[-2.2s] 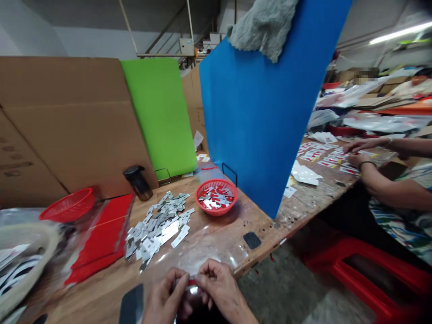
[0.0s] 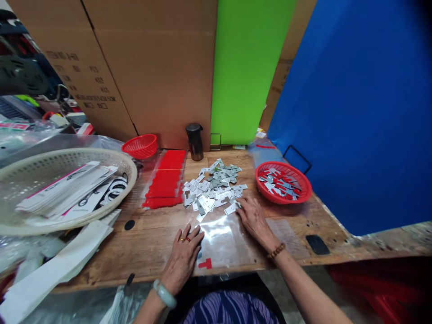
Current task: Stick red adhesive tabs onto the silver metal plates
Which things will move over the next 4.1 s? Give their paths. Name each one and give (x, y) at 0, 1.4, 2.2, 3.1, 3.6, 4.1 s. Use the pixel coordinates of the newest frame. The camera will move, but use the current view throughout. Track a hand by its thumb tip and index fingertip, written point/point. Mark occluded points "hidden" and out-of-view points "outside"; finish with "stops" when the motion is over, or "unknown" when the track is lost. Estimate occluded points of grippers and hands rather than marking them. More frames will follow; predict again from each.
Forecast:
silver metal plate: (231, 209) (205, 245) (198, 231) (198, 230) (202, 244) (206, 246)
red adhesive tab: (205, 264) (205, 264) (201, 264) (200, 281) (215, 243) (213, 246)
left hand: (197, 247)/(205, 235) (207, 242)/(203, 241) (202, 232)/(197, 228) (202, 232)/(197, 228) (207, 248)/(206, 237) (213, 252)/(211, 240)
right hand: (240, 209)/(234, 206) (214, 246)/(208, 240) (212, 260)/(207, 265) (210, 277)/(210, 284) (222, 240)/(223, 244) (222, 242)/(221, 246)

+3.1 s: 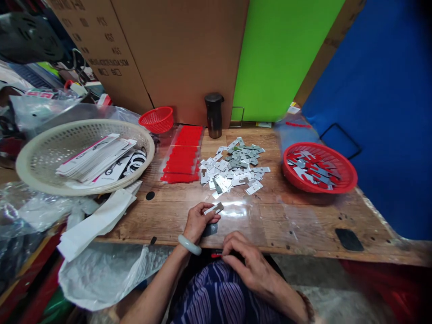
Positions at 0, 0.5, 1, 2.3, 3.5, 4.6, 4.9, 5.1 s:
silver metal plate: (214, 209) (220, 222) (226, 225) (227, 223) (226, 223) (236, 229) (239, 235) (242, 236)
red adhesive tab: (217, 256) (233, 224) (231, 226) (230, 224) (230, 225) (243, 229) (244, 233) (246, 235)
left hand: (219, 211)/(214, 207) (226, 228)/(223, 217) (232, 233)/(229, 220) (237, 226)/(229, 219) (235, 228)/(226, 219) (241, 233)/(234, 224) (249, 238)/(239, 229) (253, 240)/(243, 230)
right hand: (227, 254)/(227, 261) (241, 222)/(242, 226) (241, 225)/(241, 229) (239, 226)/(239, 231) (243, 228)/(235, 228) (251, 238)/(246, 232) (252, 233)/(249, 242) (253, 231)/(252, 246)

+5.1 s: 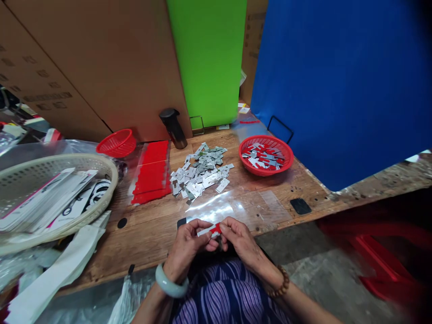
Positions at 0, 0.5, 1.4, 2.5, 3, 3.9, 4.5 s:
silver metal plate: (208, 231) (210, 229) (223, 226) (214, 225) (223, 237) (218, 226) (216, 216)
red adhesive tab: (216, 229) (221, 228) (226, 223) (225, 224) (224, 225) (215, 214) (214, 211)
left hand: (217, 231)/(212, 226) (218, 231)/(213, 225) (226, 229)/(220, 224) (224, 221)/(216, 222) (231, 229)/(227, 233) (222, 219)/(221, 218) (217, 218)/(216, 223)
right hand: (219, 224)/(222, 237) (227, 221)/(221, 228) (231, 224)/(225, 219) (226, 238)/(223, 220) (229, 226)/(224, 224) (222, 223)/(217, 211) (220, 221)/(213, 209)

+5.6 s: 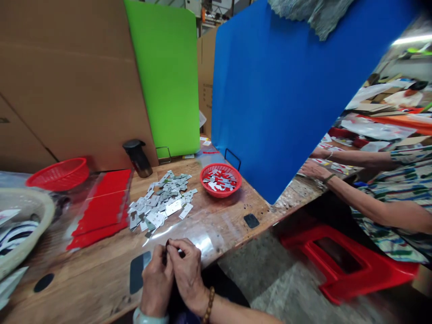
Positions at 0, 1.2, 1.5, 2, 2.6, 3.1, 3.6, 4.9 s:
silver metal plate: (167, 249) (169, 253) (168, 252) (167, 251) (166, 250) (169, 258) (167, 254) (165, 259)
right hand: (171, 247)/(163, 246) (172, 246)/(168, 249) (172, 244)/(169, 250) (173, 246)/(169, 251) (173, 247)/(169, 252) (177, 248)/(172, 255) (176, 241)/(169, 238) (175, 248)/(168, 249)

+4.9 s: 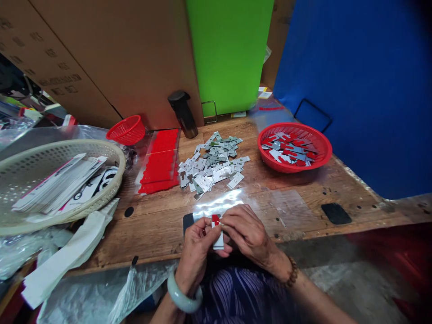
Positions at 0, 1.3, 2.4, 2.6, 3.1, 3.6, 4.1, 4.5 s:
silver metal plate: (217, 236) (213, 228) (219, 238) (217, 229) (216, 239) stops
red adhesive tab: (215, 220) (211, 220) (218, 228) (216, 222) (215, 224) (219, 225) (218, 233) (215, 229)
left hand: (224, 225)/(220, 227) (217, 224)/(218, 227) (224, 232)/(222, 237) (220, 229)/(220, 235) (222, 229)/(221, 237) (225, 230)/(224, 229) (218, 226)/(222, 231) (216, 225)/(219, 231)
right hand: (228, 226)/(221, 225) (220, 221)/(218, 225) (226, 233)/(224, 240) (225, 226)/(222, 232) (224, 230)/(222, 238) (226, 228)/(224, 235) (225, 234)/(221, 238) (222, 232)/(223, 225)

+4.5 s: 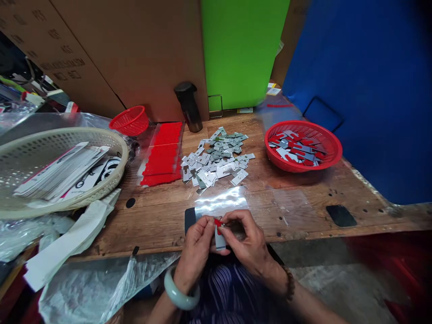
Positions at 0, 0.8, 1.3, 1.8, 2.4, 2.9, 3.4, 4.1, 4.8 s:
silver metal plate: (220, 235) hidden hidden (224, 240) (226, 234) (228, 230) (229, 237) (229, 247) (227, 242)
red adhesive tab: (218, 224) hidden hidden (221, 228) hidden hidden hidden (230, 229) (228, 223)
left hand: (219, 221)/(222, 227) (223, 238)/(222, 215) (223, 236)/(226, 218) (229, 235)/(227, 216) (226, 235)/(225, 220) (230, 240)/(229, 222) (231, 240)/(231, 219) (230, 240)/(232, 227) (228, 233)/(229, 221)
right hand: (225, 228)/(226, 221) (226, 226)/(221, 225) (225, 229)/(223, 235) (232, 234)/(232, 224) (225, 228)/(226, 231) (232, 232)/(233, 238) (232, 230)/(237, 237) (236, 236)/(234, 231) (232, 228)/(227, 229)

